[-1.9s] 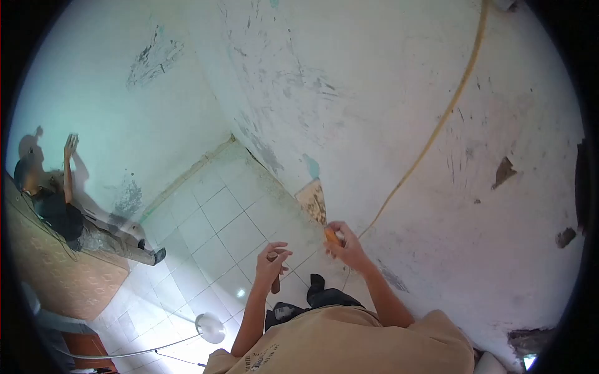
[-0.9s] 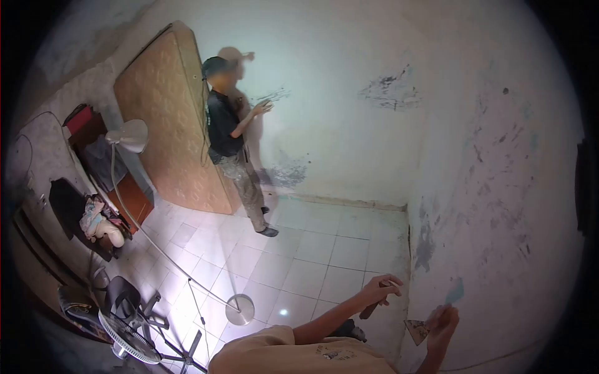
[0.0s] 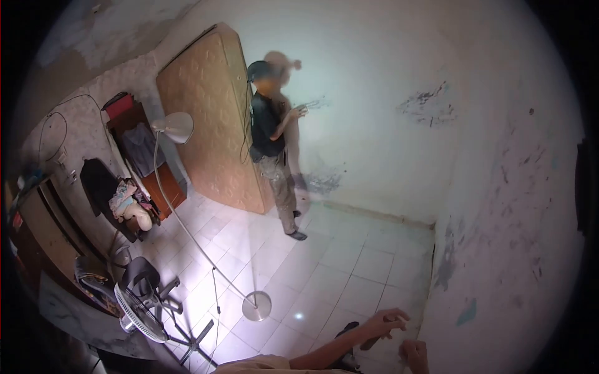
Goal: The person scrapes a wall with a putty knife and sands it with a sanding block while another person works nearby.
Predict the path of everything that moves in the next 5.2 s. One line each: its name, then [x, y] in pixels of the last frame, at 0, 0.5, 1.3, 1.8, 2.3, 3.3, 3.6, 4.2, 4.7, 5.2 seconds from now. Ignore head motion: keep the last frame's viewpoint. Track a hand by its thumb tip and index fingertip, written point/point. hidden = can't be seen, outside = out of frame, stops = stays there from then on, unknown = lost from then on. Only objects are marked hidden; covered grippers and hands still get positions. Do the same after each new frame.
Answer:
brown sandpaper roll: [373, 337] [270, 314] [216, 340] hidden hidden [441, 360] outside [444, 354] [445, 351] [442, 358]
left hand: [402, 323]/[406, 318] outside outside [347, 296]/[366, 282] unknown
right hand: [407, 340]/[403, 352] outside outside outside unknown

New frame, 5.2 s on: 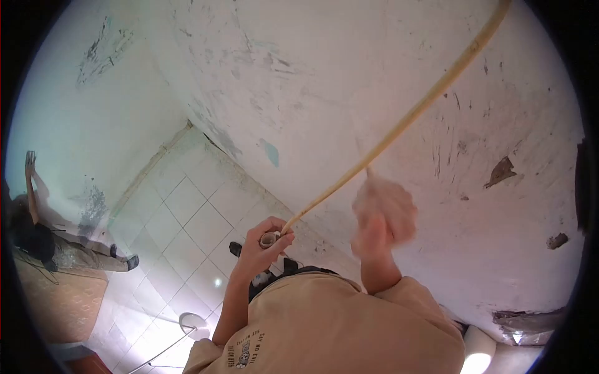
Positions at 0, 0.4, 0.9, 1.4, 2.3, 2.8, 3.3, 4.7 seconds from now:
putty knife with orange wooden handle: [372, 179] [369, 173] [383, 174] [395, 178] [358, 194] hidden hidden [280, 277]
brown sandpaper roll: [270, 242] [266, 245] [264, 248] [267, 257] [269, 248] [71, 321] [218, 274] [259, 278]
long yellowish cable: [393, 134] [382, 135] [384, 121] [393, 119] [390, 157] [304, 328] stops
left hand: [292, 236]/[289, 233] [289, 240]/[286, 236] [287, 241]/[284, 237] [287, 247]/[286, 243] [290, 244]/[289, 236] [68, 309]/[52, 318] [219, 282]/[219, 263] [269, 282]/[266, 268]
right hand: [357, 198]/[359, 197] [355, 189]/[360, 199] [352, 196]/[363, 207] [352, 204]/[364, 213] [359, 203]/[365, 217] [370, 174]/[375, 197] [318, 206]/[335, 215] [268, 289]/[271, 276]

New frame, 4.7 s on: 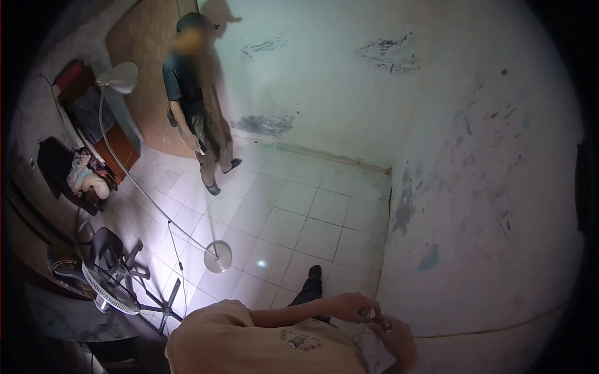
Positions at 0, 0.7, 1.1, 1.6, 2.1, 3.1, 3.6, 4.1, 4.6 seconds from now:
putty knife with orange wooden handle: [384, 327] [391, 349] [395, 345] [416, 346] outside [484, 362] [483, 327] stops
brown sandpaper roll: [368, 313] [375, 327] [370, 321] [393, 327] [428, 320] [405, 286] [407, 289] stops
long yellowish cable: [482, 331] [482, 331] [482, 331] [482, 331] [482, 331] [501, 301] [495, 291] [491, 283] [492, 286]
left hand: [370, 322]/[378, 314] [372, 335]/[384, 326] [372, 329]/[375, 322] [398, 337]/[399, 331] [432, 339]/[440, 323] [423, 293]/[423, 289] [424, 297]/[424, 294] [423, 298]/[422, 295] [421, 301]/[420, 298]
right hand: [371, 325]/[377, 321] [385, 341]/[390, 337] [385, 342]/[387, 332] [421, 353]/[410, 339] [467, 373]/[452, 369] unknown

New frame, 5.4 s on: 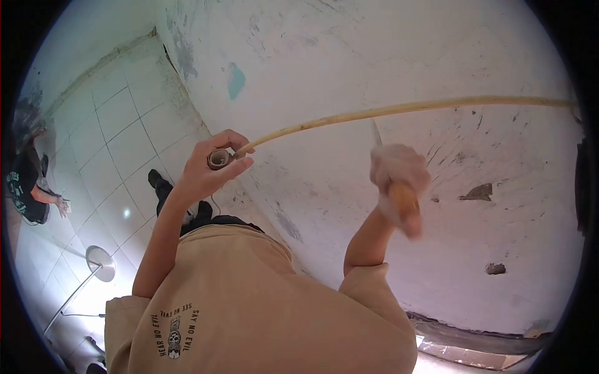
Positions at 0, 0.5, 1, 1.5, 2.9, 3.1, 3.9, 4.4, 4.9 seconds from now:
putty knife with orange wooden handle: [389, 169] [382, 159] [383, 158] [381, 155] [384, 171] [382, 180] [386, 172] [388, 167] [377, 154]
long yellowish cable: [393, 109] [390, 106] [394, 107] [390, 107] [390, 107] [392, 110] [402, 108] [416, 100] [420, 79]
right hand: [416, 225]/[391, 187] [405, 196]/[389, 181] [403, 191]/[386, 182] [409, 203]/[382, 168] [390, 202]/[374, 183] [381, 227]/[369, 184] [388, 199]/[375, 177] [376, 210]/[377, 178] [341, 199]/[354, 171]

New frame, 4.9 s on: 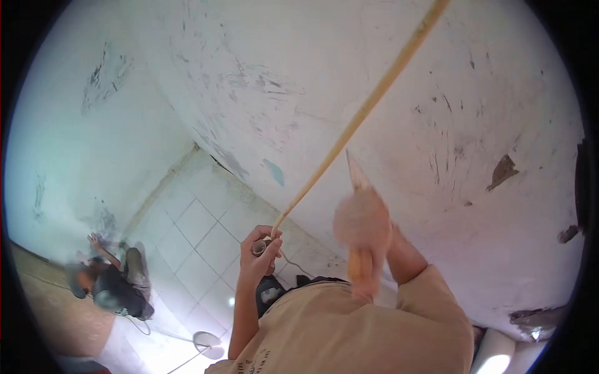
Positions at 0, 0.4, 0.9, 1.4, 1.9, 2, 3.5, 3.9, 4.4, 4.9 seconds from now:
putty knife with orange wooden handle: [360, 206] [359, 188] [335, 195] [347, 261] [392, 247] [391, 250] [364, 207] [311, 244] [312, 264] [294, 253]
brown sandpaper roll: [261, 251] [252, 249] [254, 254] [278, 268] [282, 280] [283, 282] [272, 272] [272, 277] [277, 276] [261, 282]
long yellowish cable: [361, 114] [326, 110] [320, 119] [303, 130] [390, 150] [403, 147] [342, 175] stops
left hand: [280, 239]/[278, 235] [266, 235]/[265, 232] [270, 241]/[269, 236] [294, 263]/[292, 257] [297, 283]/[296, 268] [299, 283]/[298, 269] [284, 273]/[283, 262] [285, 278]/[283, 268] [288, 277]/[286, 265] [268, 279]/[267, 268]
right hand: [336, 258]/[348, 229] [348, 252]/[357, 216] [318, 226]/[336, 210] [315, 272]/[334, 270] [390, 236]/[383, 248] [409, 218]/[394, 238] [308, 225]/[339, 228] [284, 255]/[311, 254] [299, 273]/[314, 271] [280, 258]/[286, 252]

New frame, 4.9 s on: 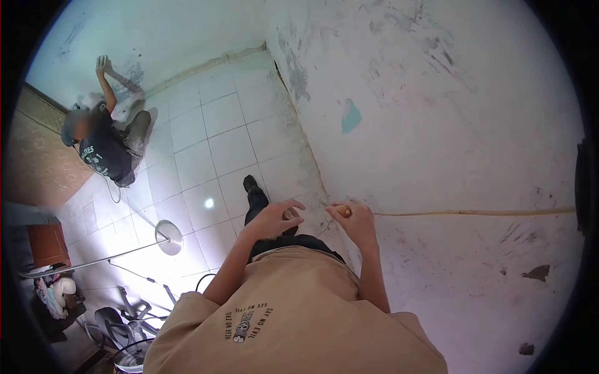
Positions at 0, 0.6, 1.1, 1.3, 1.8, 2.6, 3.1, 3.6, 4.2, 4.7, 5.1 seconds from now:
putty knife with orange wooden handle: [344, 211] [309, 129] [302, 115] [326, 137] [292, 118] [253, 100] [166, 51] [158, 73] [106, 79] [115, 91] [130, 122]
brown sandpaper roll: [290, 221] [229, 167] [190, 118] [186, 102] [201, 89] [206, 86] [105, 74] [101, 113] [77, 135] [84, 157] [123, 147]
left hand: [302, 221]/[303, 209] [247, 166]/[247, 159] [204, 116]/[205, 113] [199, 99]/[201, 95] [209, 84]/[210, 83] [217, 80]/[216, 80] [115, 67]/[106, 58] [106, 101]/[99, 93] [73, 121]/[67, 118] [79, 141]/[76, 138] [126, 128]/[127, 120]
right hand: [329, 209]/[335, 205] [275, 125]/[294, 137] [280, 113]/[295, 121] [291, 139]/[306, 141] [284, 116]/[295, 122] [245, 103]/[251, 104] [157, 48]/[159, 56] [144, 75]/[146, 83] [99, 70]/[97, 77] [103, 93]/[106, 98] [124, 128]/[125, 125]

